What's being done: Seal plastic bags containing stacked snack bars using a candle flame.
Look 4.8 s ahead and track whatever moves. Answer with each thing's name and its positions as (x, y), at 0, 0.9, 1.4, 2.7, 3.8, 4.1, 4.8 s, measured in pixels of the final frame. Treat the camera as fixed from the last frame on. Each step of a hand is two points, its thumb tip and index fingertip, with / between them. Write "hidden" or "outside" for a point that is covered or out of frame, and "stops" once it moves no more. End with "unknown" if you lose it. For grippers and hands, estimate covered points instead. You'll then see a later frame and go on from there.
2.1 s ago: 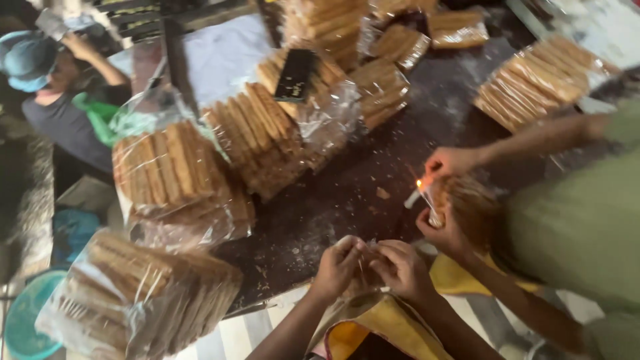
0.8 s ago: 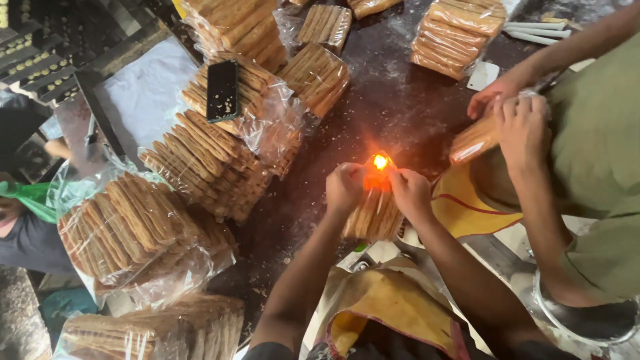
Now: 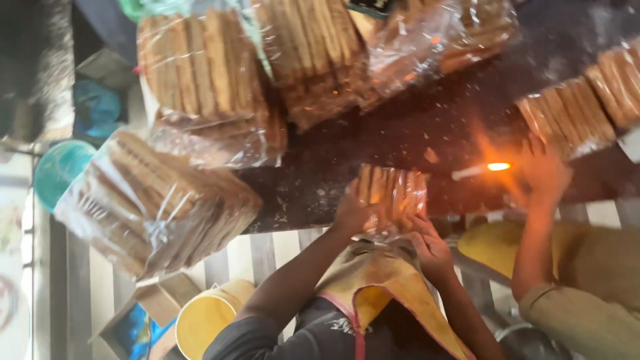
clear bag of snack bars: (391, 198) (311, 184) stops
clear bag of snack bars: (198, 65) (195, 44) (215, 61) (461, 265) (490, 259) (485, 256) (455, 217)
left hand: (379, 207)/(354, 175) (150, 56)/(119, 40) (198, 90)/(187, 97) (450, 262)/(463, 251) (526, 267)/(517, 264) (513, 240)/(514, 243) (471, 181)/(466, 186)
right hand: (412, 235)/(404, 233) (209, 66)/(214, 35) (247, 82)/(261, 59) (518, 272)/(515, 245) (540, 243)/(549, 229) (526, 258)/(528, 246) (498, 180)/(493, 183)

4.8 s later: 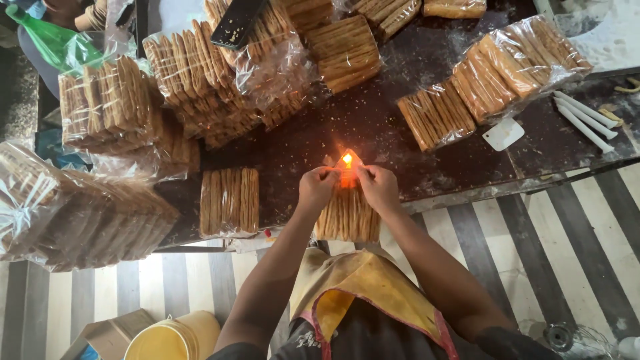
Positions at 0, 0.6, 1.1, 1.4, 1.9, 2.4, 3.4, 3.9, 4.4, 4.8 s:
clear bag of snack bars: (347, 210) (334, 204) (309, 200) (303, 202) (244, 200) (236, 204) stops
clear bag of snack bars: (105, 100) (105, 100) (105, 100) (105, 100) (105, 100) (86, 103) (123, 134) (293, 238) (346, 244) (376, 249)
left hand: (338, 171)/(338, 177) (322, 168)/(320, 173) (319, 219)/(289, 204) (289, 216)/(266, 204) (206, 211)/(188, 201) (94, 129)/(69, 127) (98, 144)/(99, 139) (282, 232)/(278, 221) (328, 243)/(330, 238) (362, 229)/(363, 219)
right hand: (358, 167)/(360, 172) (343, 168)/(344, 173) (324, 219)/(328, 224) (324, 214)/(322, 216) (252, 199)/(254, 187) (107, 120)/(132, 91) (173, 164)/(189, 115) (318, 217)/(313, 212) (367, 261)/(367, 244) (386, 247)/(380, 239)

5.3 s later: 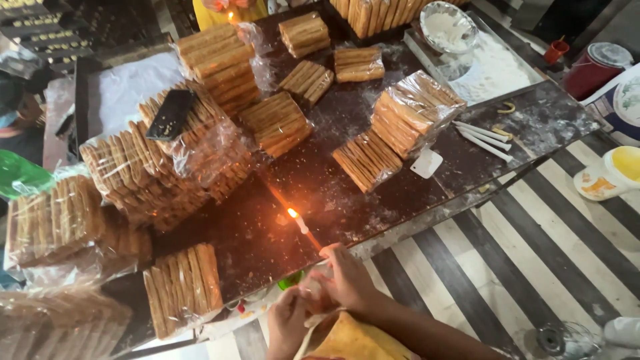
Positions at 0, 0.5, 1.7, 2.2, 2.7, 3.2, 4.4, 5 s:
clear bag of snack bars: (316, 298) (304, 314) (293, 274) (251, 273) (255, 275) (176, 292) (287, 258) (381, 169)
left hand: (305, 296)/(310, 295) (296, 282)/(303, 284) (278, 236)/(278, 240) (246, 286)/(239, 293) (262, 285)/(220, 288) (155, 312)/(135, 306) (250, 303)/(247, 280) (363, 177)/(351, 172)
right hand: (314, 276)/(320, 256) (310, 293)/(307, 290) (296, 232)/(298, 235) (259, 275)/(266, 276) (277, 281)/(278, 281) (215, 295)/(212, 269) (334, 281)/(332, 228) (418, 169)/(406, 168)

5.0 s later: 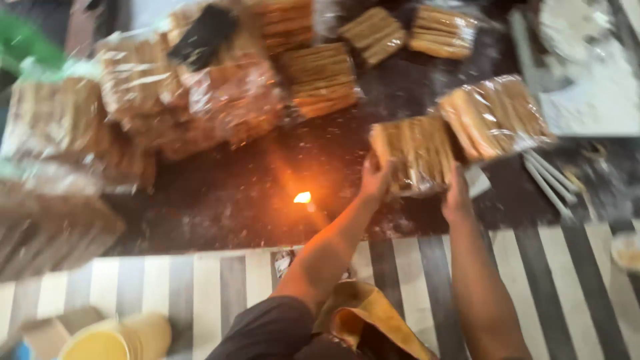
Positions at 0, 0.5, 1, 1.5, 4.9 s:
black smartphone: (203, 37) (203, 37) (179, 56) (185, 61) hidden
clear bag of snack bars: (415, 153) (391, 149) stops
left hand: (392, 158)/(380, 147) (295, 214)/(295, 201) (154, 94)/(134, 78) (155, 82)/(131, 60) (161, 118)/(155, 89)
right hand: (458, 166)/(445, 159) (446, 203)/(452, 199) (346, 235)/(346, 226) (331, 269)/(331, 259) (442, 241)/(447, 237)

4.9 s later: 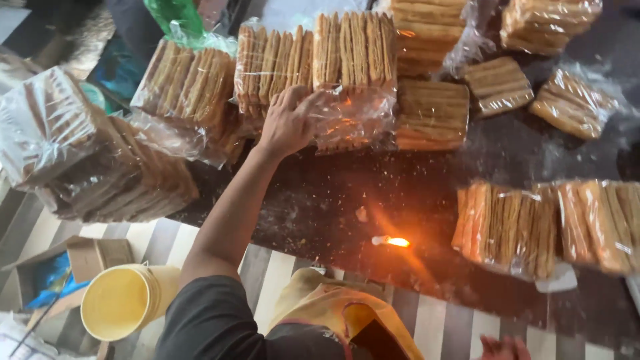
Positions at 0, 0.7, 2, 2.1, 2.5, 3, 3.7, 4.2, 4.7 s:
clear bag of snack bars: (354, 52) (351, 62) (303, 300) (304, 293) (318, 297) (349, 290) (349, 283) (345, 281) (344, 277)
left hand: (311, 117)/(322, 92) (316, 74)/(324, 72) (303, 281)/(310, 276) (303, 273)/(310, 271) (322, 271)/(326, 277) (354, 273)/(357, 259) (366, 251)/(366, 255) (360, 249)/(356, 248) (358, 242)/(354, 244)
right hand: (509, 338)/(515, 337) (457, 327)/(455, 322) (315, 283)/(323, 267) (318, 289)/(341, 254) (336, 277)/(344, 273) (375, 285)/(376, 281) (390, 266)/(386, 271) (382, 265)/(377, 268) (379, 259)/(378, 262)

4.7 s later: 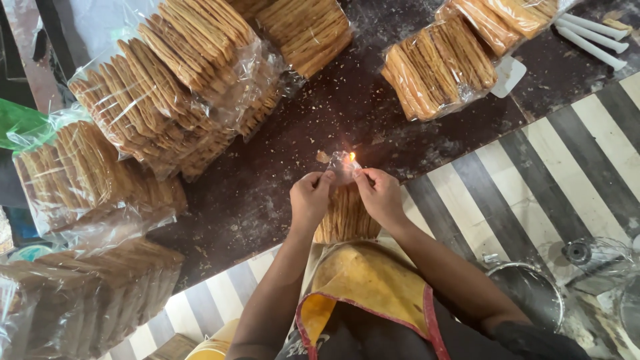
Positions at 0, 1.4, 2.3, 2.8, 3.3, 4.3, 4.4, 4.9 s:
clear bag of snack bars: (346, 210) (282, 227) (435, 78) stops
clear bag of snack bars: (128, 98) (128, 98) (128, 98) (106, 97) (117, 91) (252, 233) (254, 234) (281, 248)
left hand: (330, 173)/(329, 177) (283, 250)/(268, 245) (336, 195)/(328, 184) (99, 134)/(80, 137) (121, 121)/(113, 121) (243, 262)/(236, 235) (246, 262)/(239, 234) (241, 258)/(244, 252)
right hand: (356, 172)/(358, 175) (334, 236)/(323, 230) (470, 90)/(465, 83) (479, 126)/(492, 113) unknown

